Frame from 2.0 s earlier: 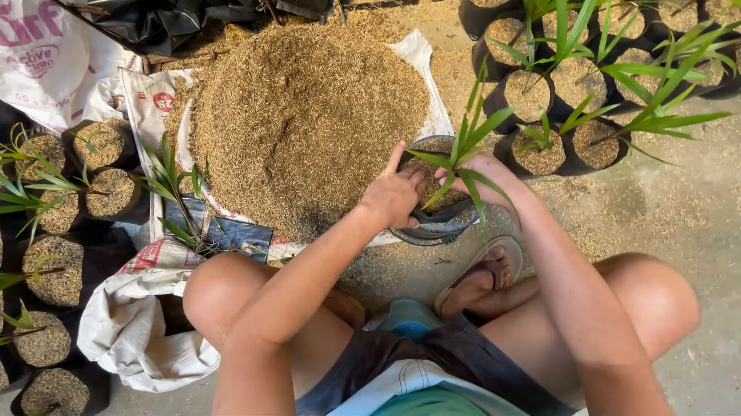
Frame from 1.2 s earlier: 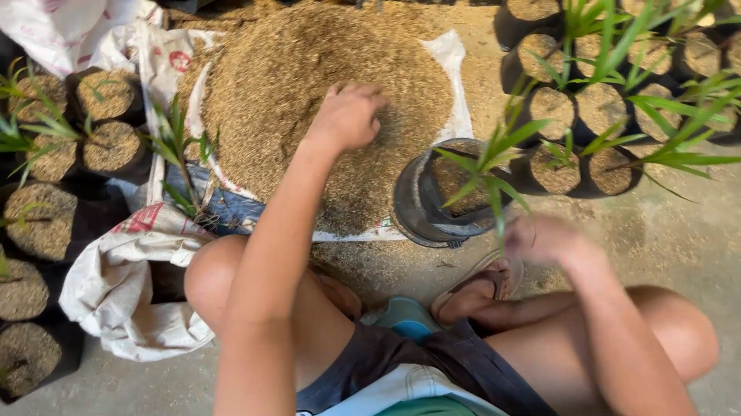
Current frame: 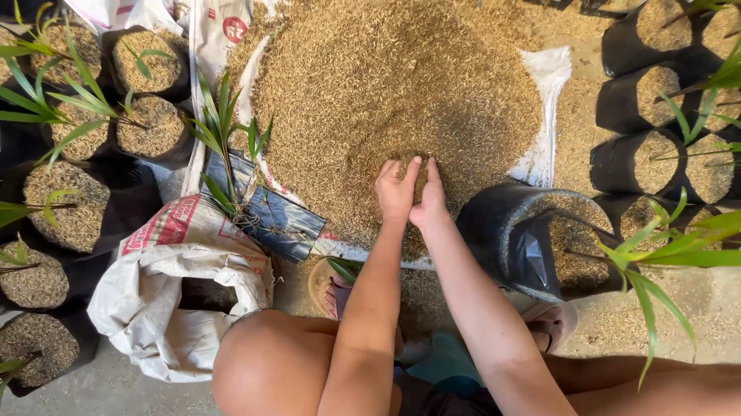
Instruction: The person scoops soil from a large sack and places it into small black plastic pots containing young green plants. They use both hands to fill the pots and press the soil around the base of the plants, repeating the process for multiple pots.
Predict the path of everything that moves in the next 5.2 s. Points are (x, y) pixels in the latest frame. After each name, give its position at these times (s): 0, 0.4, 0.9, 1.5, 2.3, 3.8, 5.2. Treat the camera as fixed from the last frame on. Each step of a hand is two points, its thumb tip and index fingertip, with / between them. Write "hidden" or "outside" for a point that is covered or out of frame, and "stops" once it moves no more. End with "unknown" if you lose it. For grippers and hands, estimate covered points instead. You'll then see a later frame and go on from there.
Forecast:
left hand: (421, 161)/(414, 171) (356, 143)/(374, 150) (361, 102)/(381, 113) (475, 145)/(475, 165) (573, 188)/(560, 207) (587, 201)/(575, 208) (577, 244)/(592, 224)
right hand: (428, 162)/(415, 168) (449, 141)/(433, 154) outside outside/(720, 203) (592, 227)/(583, 221) (594, 212)/(579, 218) (613, 248)/(597, 228)

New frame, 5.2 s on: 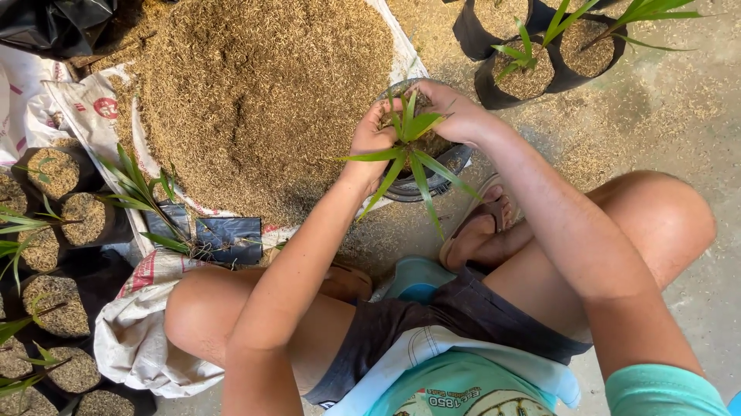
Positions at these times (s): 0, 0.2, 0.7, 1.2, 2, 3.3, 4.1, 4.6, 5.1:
left hand: (405, 127)/(406, 104) (417, 124)/(408, 103) (395, 150)/(426, 123) (413, 126)/(415, 123) (413, 127)/(412, 123) (382, 156)/(391, 153) (397, 182)/(408, 171) (385, 184)/(410, 176) (385, 165)/(402, 150)
right hand: (413, 115)/(400, 106) (410, 120)/(403, 111) (419, 116)/(411, 107) (443, 121)/(421, 117) (433, 128)/(432, 128) (444, 146)/(440, 152) (455, 175)/(433, 168) (439, 186)/(419, 175) (437, 152)/(425, 141)

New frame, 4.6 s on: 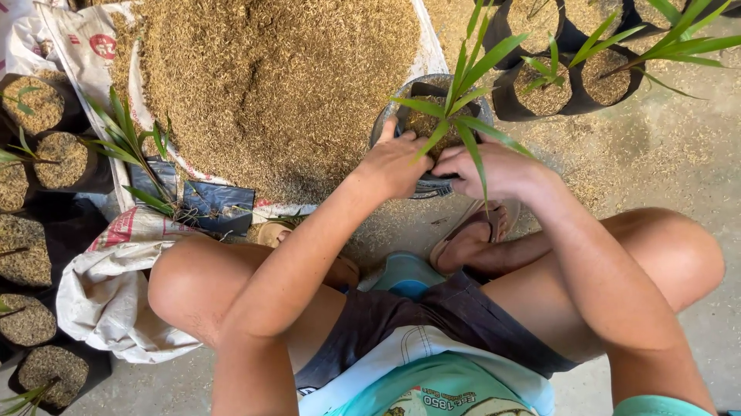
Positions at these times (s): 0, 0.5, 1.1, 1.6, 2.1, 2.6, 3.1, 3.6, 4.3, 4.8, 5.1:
left hand: (398, 175)/(424, 172) (401, 156)/(420, 145) (407, 136)/(418, 129) (399, 141)/(412, 136) (402, 156)/(423, 138) (398, 160)/(417, 153) (395, 171)/(415, 165) (391, 160)/(411, 149) (390, 151)/(407, 137) (419, 179)/(424, 183) (427, 181)/(431, 184)
right hand: (452, 186)/(433, 173) (455, 153)/(443, 140) (450, 123)/(448, 134) (460, 131)/(448, 133) (453, 148)/(443, 144) (456, 149)/(430, 144) (456, 190)/(438, 174) (468, 159)/(454, 142) (445, 113)/(445, 118) (476, 117)/(487, 128) (476, 115)/(487, 130)

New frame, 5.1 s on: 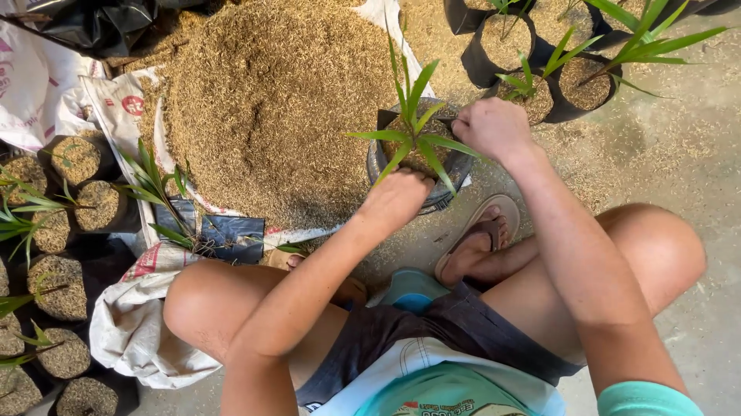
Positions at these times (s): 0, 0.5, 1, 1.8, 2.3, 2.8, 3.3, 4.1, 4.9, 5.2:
left hand: (416, 193)/(421, 196) (435, 166)/(439, 160) (451, 174)/(452, 166) (454, 177)/(450, 168) (441, 200)/(435, 197) (397, 155)/(408, 156) (404, 146)/(411, 146) (399, 123)/(378, 119) (381, 148)/(375, 129) (379, 162)/(367, 161)
right hand: (455, 128)/(468, 141) (450, 137)/(464, 139) (451, 129)/(458, 134) (444, 115)/(446, 119) (440, 122)/(443, 122) (418, 114)/(424, 109) (411, 101)/(414, 109) (421, 131)/(417, 133) (425, 132)/(400, 129) (441, 171)/(436, 171)

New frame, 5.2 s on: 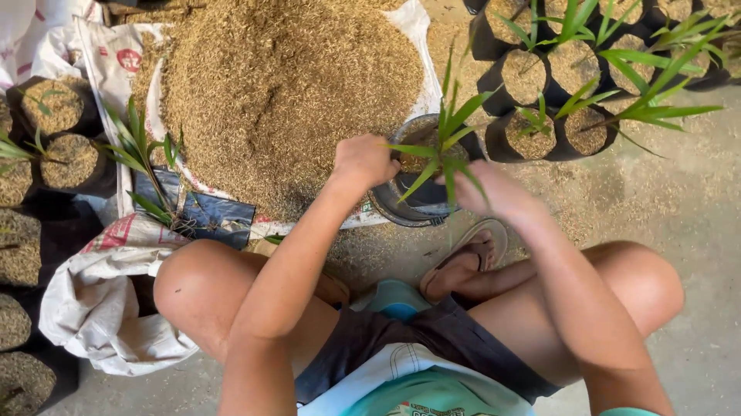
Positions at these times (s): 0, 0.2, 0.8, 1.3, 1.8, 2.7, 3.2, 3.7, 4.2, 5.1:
left hand: (392, 172)/(378, 168) (396, 165)/(384, 169) (395, 165)/(392, 174) (394, 167)/(389, 173) (385, 196)/(390, 193) (406, 195)/(406, 195) (417, 206)/(419, 212) (401, 204)/(408, 208) (399, 201)/(399, 203) (410, 207)/(416, 163)
right hand: (454, 192)/(447, 190) (417, 199)/(404, 185) (389, 183)/(376, 150) (392, 178)/(378, 144) (430, 202)/(417, 190) (426, 214)/(418, 200) (448, 222)/(440, 210) (469, 212)/(475, 215) (474, 207)/(466, 194) (463, 171)/(454, 159)

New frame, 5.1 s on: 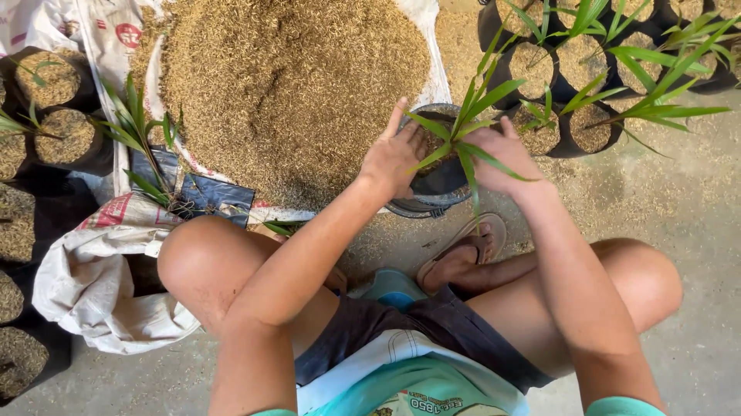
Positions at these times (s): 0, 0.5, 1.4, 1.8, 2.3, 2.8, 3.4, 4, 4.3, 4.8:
left hand: (412, 193)/(420, 148) (373, 140)/(378, 137) (401, 164)/(424, 151) (405, 170)/(420, 162) (315, 74)/(332, 49) (297, 125)/(290, 114) (302, 104)/(304, 105) (277, 93)/(287, 95) (263, 89)/(278, 89) (233, 67)/(246, 73)
right hand: (467, 158)/(458, 146) (518, 178)/(505, 174) (479, 141)/(496, 125) (477, 127)/(485, 125) (431, 267)/(420, 259) (335, 101)/(343, 98) (311, 89)/(312, 103) (260, 68)/(270, 69) (266, 33)/(274, 44) outside

